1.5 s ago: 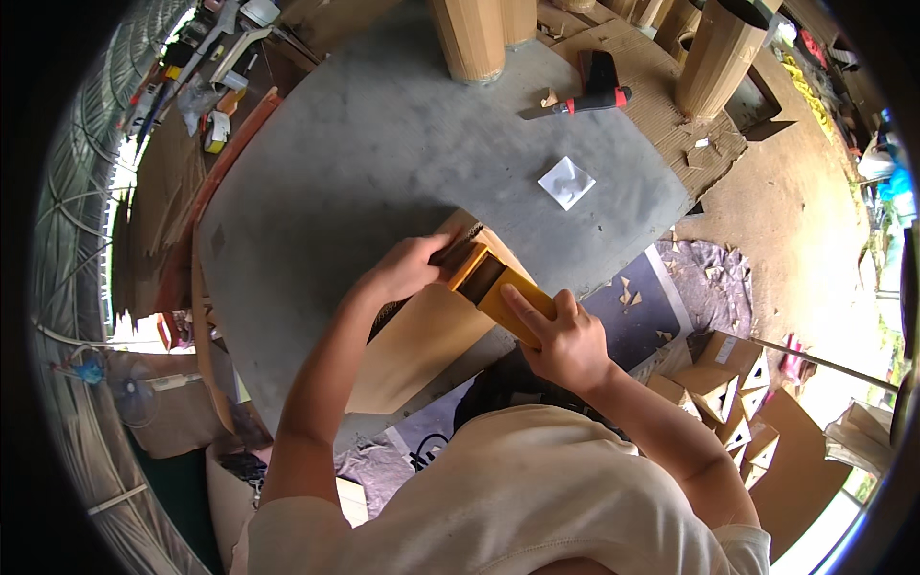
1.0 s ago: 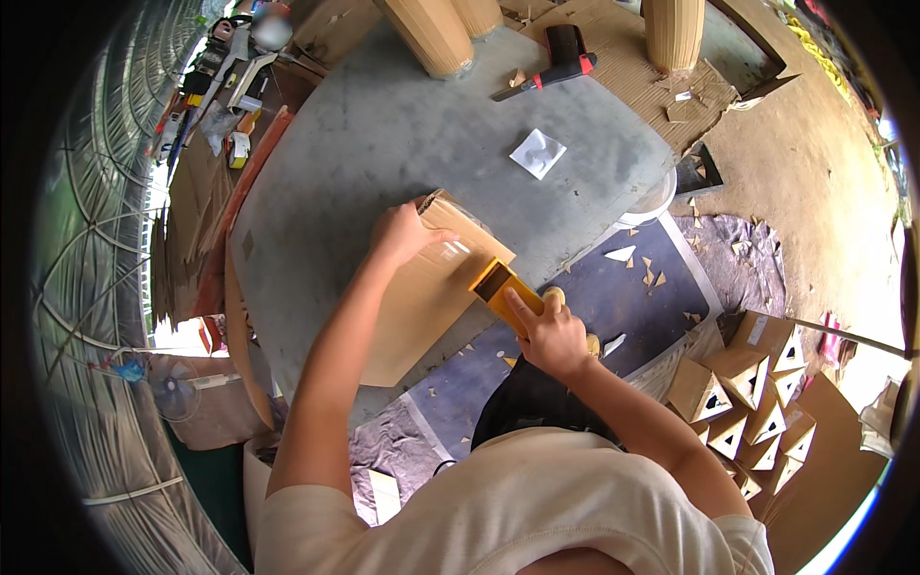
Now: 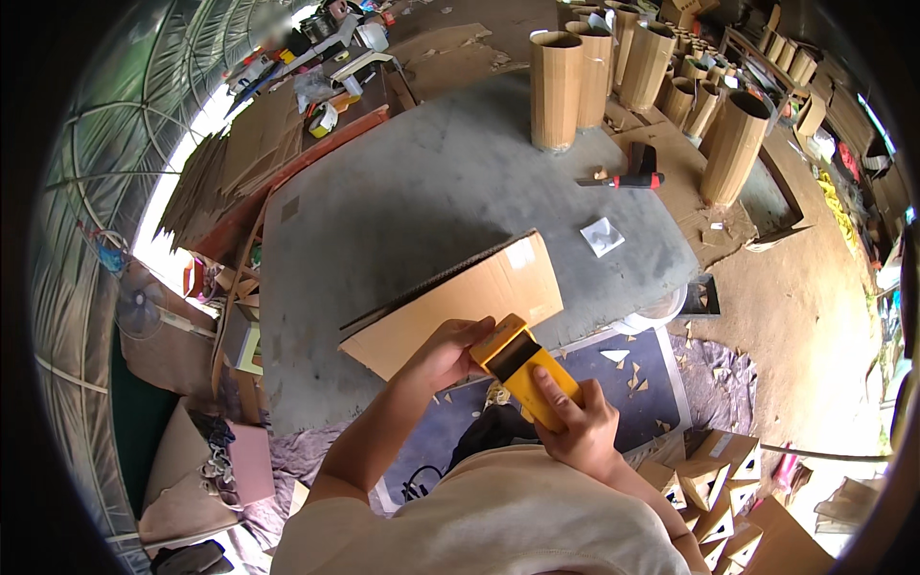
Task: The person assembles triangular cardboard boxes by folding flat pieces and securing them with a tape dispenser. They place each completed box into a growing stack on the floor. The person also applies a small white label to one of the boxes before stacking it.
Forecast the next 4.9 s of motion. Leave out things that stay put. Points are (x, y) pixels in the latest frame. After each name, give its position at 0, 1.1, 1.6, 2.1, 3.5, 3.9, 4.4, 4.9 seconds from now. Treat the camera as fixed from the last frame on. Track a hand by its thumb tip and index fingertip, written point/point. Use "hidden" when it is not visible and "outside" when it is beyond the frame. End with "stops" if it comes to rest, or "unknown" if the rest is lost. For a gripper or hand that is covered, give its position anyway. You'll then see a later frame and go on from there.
yellow tape dispenser: (526, 372) (466, 327) (469, 315) (476, 331) (499, 403) (413, 383) (414, 374) (413, 364)
left hand: (483, 316)/(507, 332) (461, 277)/(465, 274) (461, 319)/(478, 270) (451, 305)/(464, 272) (451, 372)/(454, 361) (392, 338)/(402, 342) (380, 267)/(389, 272) (412, 299)/(413, 303)
right hand: (546, 417)/(538, 373) (482, 374)/(467, 322) (486, 359)/(472, 310) (491, 372)/(481, 327) (508, 434)/(511, 395) (434, 426)/(412, 386) (424, 414)/(409, 369) (424, 401)/(410, 356)

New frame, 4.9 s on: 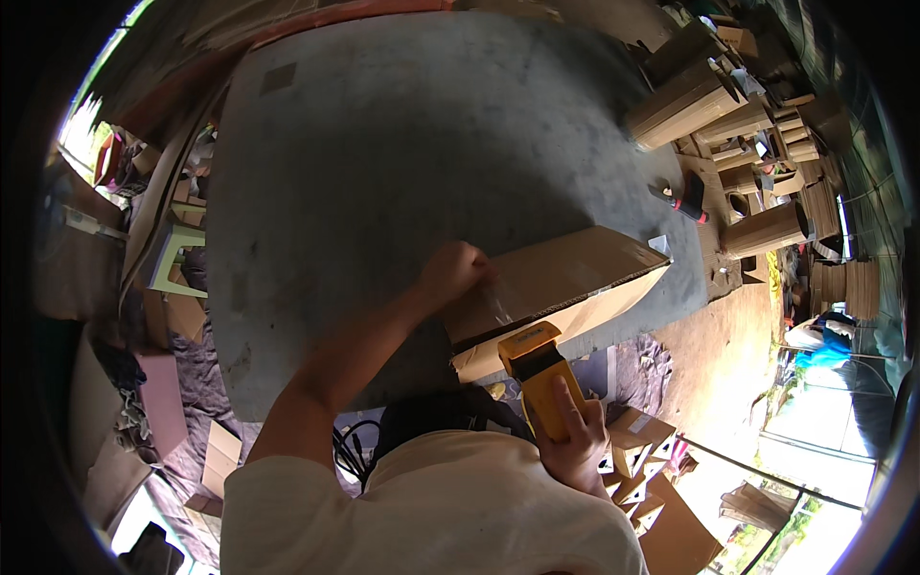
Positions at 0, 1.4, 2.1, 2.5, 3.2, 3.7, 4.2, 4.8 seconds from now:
triangular cardboard box: (551, 298) (545, 300) (542, 300) (550, 304) (550, 304) (542, 304) (579, 274) (589, 316)
yellow tape dispenser: (545, 381) (527, 389) (538, 386) (673, 361) (675, 234) (634, 268) (647, 289) (655, 359)
left hand: (494, 273)/(488, 275) (508, 332)/(500, 297) (505, 344)/(497, 294) (613, 311)/(595, 283) (626, 192)/(619, 203) (572, 266)/(544, 277) (641, 289)/(620, 237) (639, 274)/(621, 267)
right hand: (547, 420)/(562, 379) (529, 420)/(539, 389) (545, 405)/(537, 391) (659, 393)/(694, 361) (691, 255)/(675, 216) (651, 273)/(626, 248) (664, 291)/(638, 269) (671, 372)/(660, 341)

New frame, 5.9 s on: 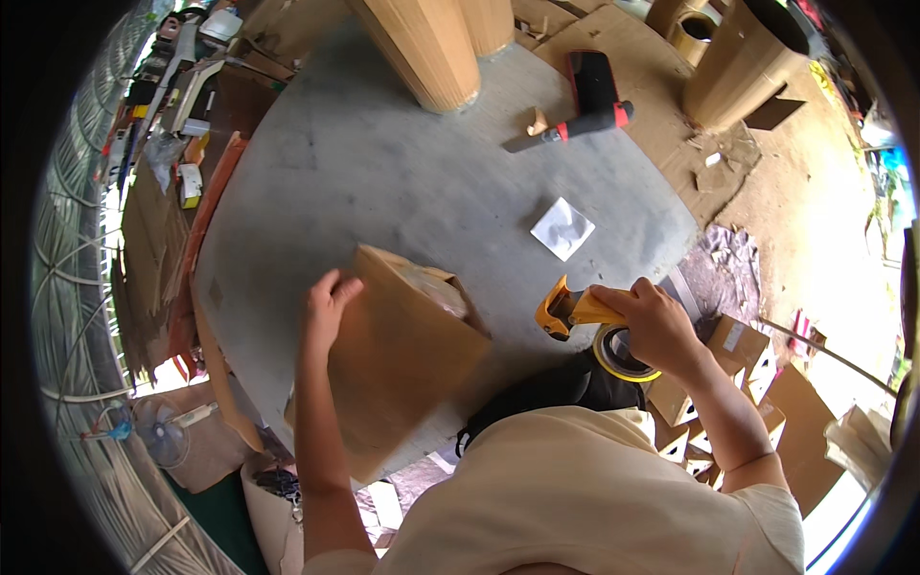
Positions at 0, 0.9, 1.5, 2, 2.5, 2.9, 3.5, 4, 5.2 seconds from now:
triangular cardboard box: (395, 359) (413, 341) (413, 341) (423, 369) (433, 390) (431, 390) (424, 364) (364, 310) (412, 351)
yellow tape dispenser: (592, 323) (454, 258) (500, 298) (532, 309) (545, 383) (517, 379) (559, 347) (494, 256) (513, 292)
left hand: (373, 296)/(357, 267) (399, 260)/(415, 268) (426, 324)/(402, 292) (456, 336)/(462, 290) (456, 315)/(465, 293) (463, 316)/(471, 290) (463, 333)/(437, 285) (325, 262)/(330, 256) (416, 310)/(408, 298)
right hand: (637, 325)/(596, 292) (498, 260)/(453, 225) (541, 292)/(497, 266) (566, 303)/(530, 283) (580, 390)/(554, 355) (540, 375)/(519, 353) (582, 336)/(536, 319) (529, 262)/(486, 220) (552, 291)/(506, 261)

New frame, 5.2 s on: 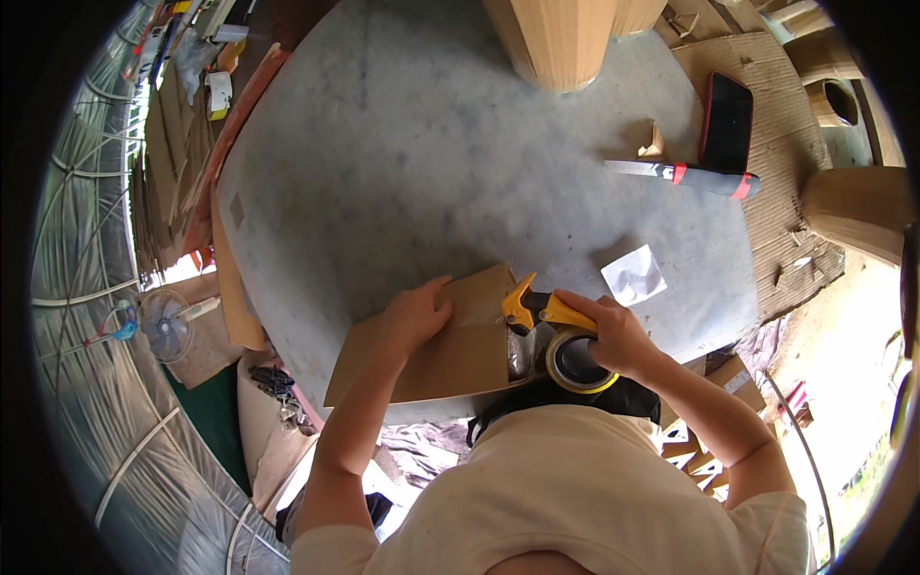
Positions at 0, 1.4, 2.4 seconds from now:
triangular cardboard box: (436, 345) (435, 391) (447, 407)
yellow tape dispenser: (558, 328) (552, 371) (510, 462)
left hand: (449, 301)/(443, 282) (501, 371)/(532, 299) (512, 361)/(524, 329)
right hand: (596, 339)/(561, 292) (569, 396)/(564, 351) (511, 483)/(540, 446)

